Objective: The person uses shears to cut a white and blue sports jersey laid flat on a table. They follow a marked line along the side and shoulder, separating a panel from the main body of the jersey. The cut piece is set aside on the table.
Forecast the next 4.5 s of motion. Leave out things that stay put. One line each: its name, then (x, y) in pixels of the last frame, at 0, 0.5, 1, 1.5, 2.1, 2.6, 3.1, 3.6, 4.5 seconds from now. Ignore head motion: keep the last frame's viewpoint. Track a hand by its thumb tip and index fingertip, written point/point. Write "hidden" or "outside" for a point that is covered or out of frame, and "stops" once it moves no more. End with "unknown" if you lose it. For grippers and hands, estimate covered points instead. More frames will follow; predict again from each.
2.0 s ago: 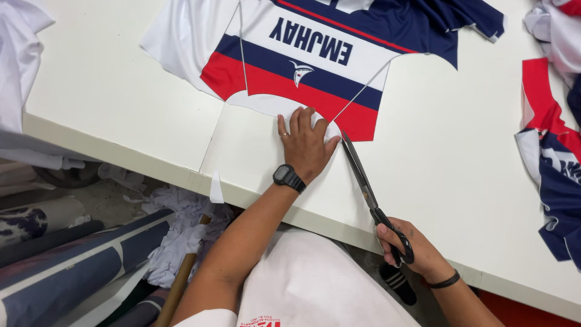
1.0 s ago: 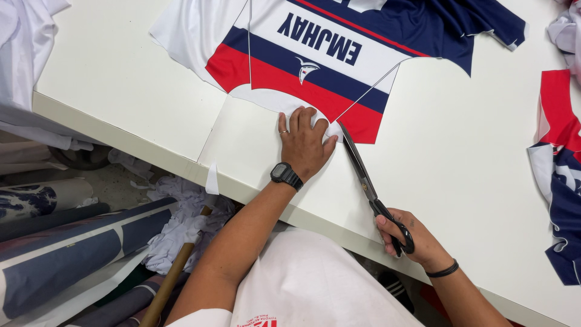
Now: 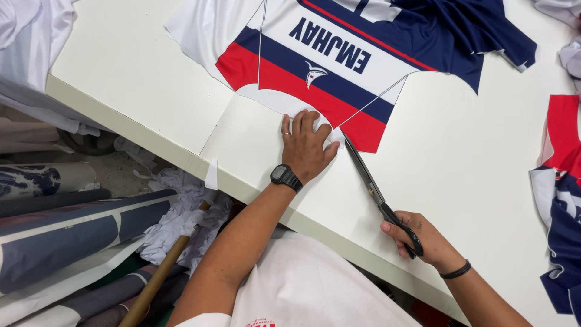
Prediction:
black-handled tailor shears: (378, 198) (380, 190) (383, 191) (382, 189) (367, 197) (349, 258) (324, 246) (328, 222) (330, 213)
navy, white and red EMJHAY jersey: (332, 50) (338, 48) (338, 48) (337, 48) (366, 45) (375, 82) (380, 83) (382, 72) (387, 62)
left hand: (336, 145)/(328, 135) (336, 145)/(329, 134) (336, 145)/(329, 134) (335, 144)/(328, 133) (342, 159)/(334, 144) (328, 155)/(329, 149) (361, 160)/(362, 157) (363, 162)/(366, 156) (366, 161)/(369, 154)
right hand: (380, 221)/(389, 234) (384, 214)/(393, 226) (386, 213)/(399, 226) (384, 213)/(398, 225) (341, 170)/(350, 181) (338, 235)/(330, 247) (315, 266)/(296, 271) (314, 235)/(294, 243) (314, 217)/(295, 232)

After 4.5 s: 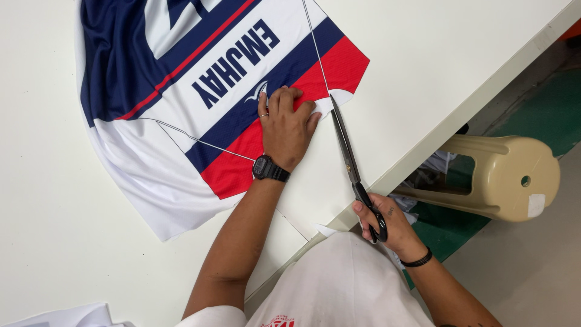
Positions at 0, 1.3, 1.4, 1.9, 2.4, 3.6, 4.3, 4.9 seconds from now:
black-handled tailor shears: (355, 177) (353, 171) (353, 171) (351, 171) (355, 177) (350, 96) outside (345, 22)
navy, white and red EMJHAY jersey: (218, 77) (214, 74) (214, 73) (212, 71) (210, 72) (184, 98) (184, 98) (263, 26)
right hand: (352, 201)/(358, 216) (356, 193)/(360, 209) (356, 193)/(359, 209) (351, 193)/(355, 209) (364, 202)/(363, 215) (383, 116)/(382, 114) (339, 17)/outside (379, 41)/outside

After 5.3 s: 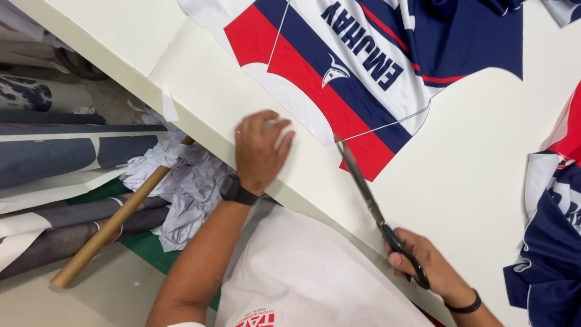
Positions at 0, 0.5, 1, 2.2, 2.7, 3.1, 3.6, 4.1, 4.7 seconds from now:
black-handled tailor shears: (377, 216) (355, 213) (352, 209) (350, 202) (364, 201) (366, 198) (358, 181) (367, 177) (358, 161)
navy, white and red EMJHAY jersey: (377, 50) (370, 59) (368, 64) (366, 69) (374, 69) (378, 64) (375, 54) (374, 53) (365, 42)
left hand: (290, 133)/(287, 120) (316, 151)/(315, 136) (317, 150)/(315, 136) (314, 150)/(313, 138) (317, 149)/(316, 138) (317, 148)/(316, 137) (314, 148)/(312, 135) stops
right hand: (389, 252)/(389, 252) (355, 247)/(362, 255) (348, 245)/(355, 252) (345, 233)/(354, 246) (362, 234)/(375, 244) (368, 231)/(380, 240) (360, 212)/(371, 222) (371, 212)/(384, 217) (364, 191)/(376, 199)

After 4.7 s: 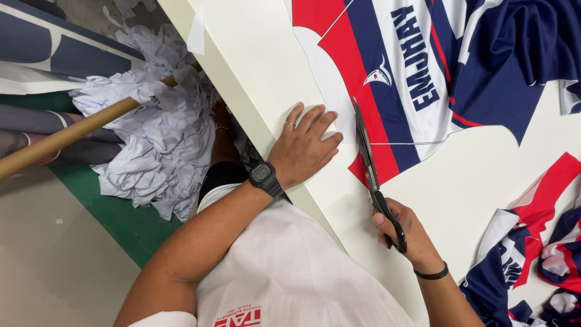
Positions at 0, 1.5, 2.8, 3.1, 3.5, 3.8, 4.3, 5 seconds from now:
black-handled tailor shears: (372, 180) (369, 154) (371, 131) (375, 128) (374, 125) (374, 115) (372, 109) (374, 109)
navy, white and red EMJHAY jersey: (431, 68) (421, 57) (408, 45) (410, 45) (413, 48) (415, 48) hidden hidden
left hand: (334, 152)/(337, 139) (331, 148)/(331, 136) (329, 149)/(327, 138) (328, 150)/(326, 140) (323, 122)/(318, 92) (324, 125)/(321, 94) unknown
right hand: (372, 213)/(376, 220) (372, 184)/(377, 192) (374, 159)/(383, 164) (378, 158)/(392, 162) (390, 147)/(397, 155) (388, 138)/(396, 148) (384, 137)/(399, 144) (385, 138)/(397, 141)

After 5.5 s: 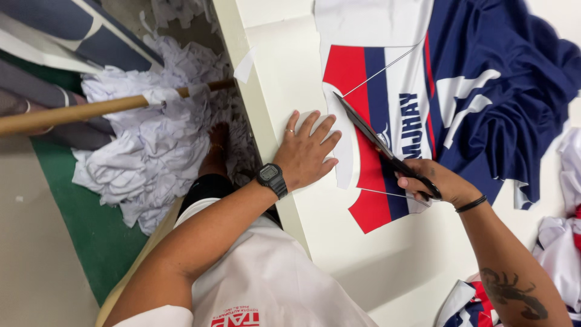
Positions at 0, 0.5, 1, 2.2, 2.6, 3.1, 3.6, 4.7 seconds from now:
black-handled tailor shears: (388, 155) (342, 230) (290, 192) (278, 180) (275, 184) (281, 217) (393, 203) (294, 193)
navy, white and red EMJHAY jersey: (431, 118) (456, 111) (446, 131) (431, 129) (433, 128) (430, 113) (454, 116) (433, 121)
left hand: (336, 162)/(338, 133) (319, 63)/(316, 46) (329, 125)/(338, 121) (324, 121)/(331, 118) (325, 118)/(330, 117) (299, 76)/(300, 69) (374, 46)/(390, 36) (413, 40)/(456, 43)
right hand: (396, 184)/(403, 186) (351, 267)/(330, 265) (266, 211)/(252, 220) (257, 187)/(240, 203) (256, 196)/(238, 208) (255, 239)/(254, 246) (350, 208)/(365, 229) (257, 205)/(289, 204)

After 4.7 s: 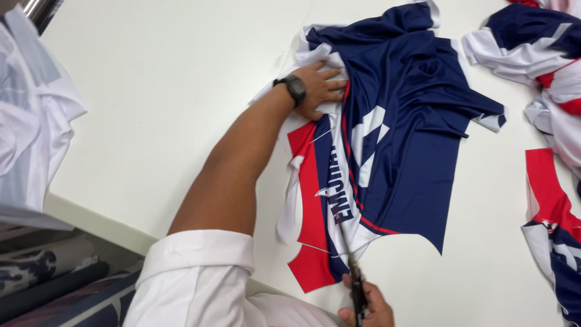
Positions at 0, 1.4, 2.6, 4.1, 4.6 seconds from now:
black-handled tailor shears: (353, 268) (348, 208) (338, 195) (336, 180) (348, 174)
navy, white and red EMJHAY jersey: (381, 145) (408, 202) (399, 192) (393, 188) (398, 183)
left hand: (320, 117)/(344, 94) (313, 141)/(316, 132) (321, 133)/(324, 128) stops
right hand: (341, 304)/(358, 278) (362, 235)/(344, 244) (342, 211)/(335, 226) (338, 194)/(337, 214) (347, 186)/(356, 205)

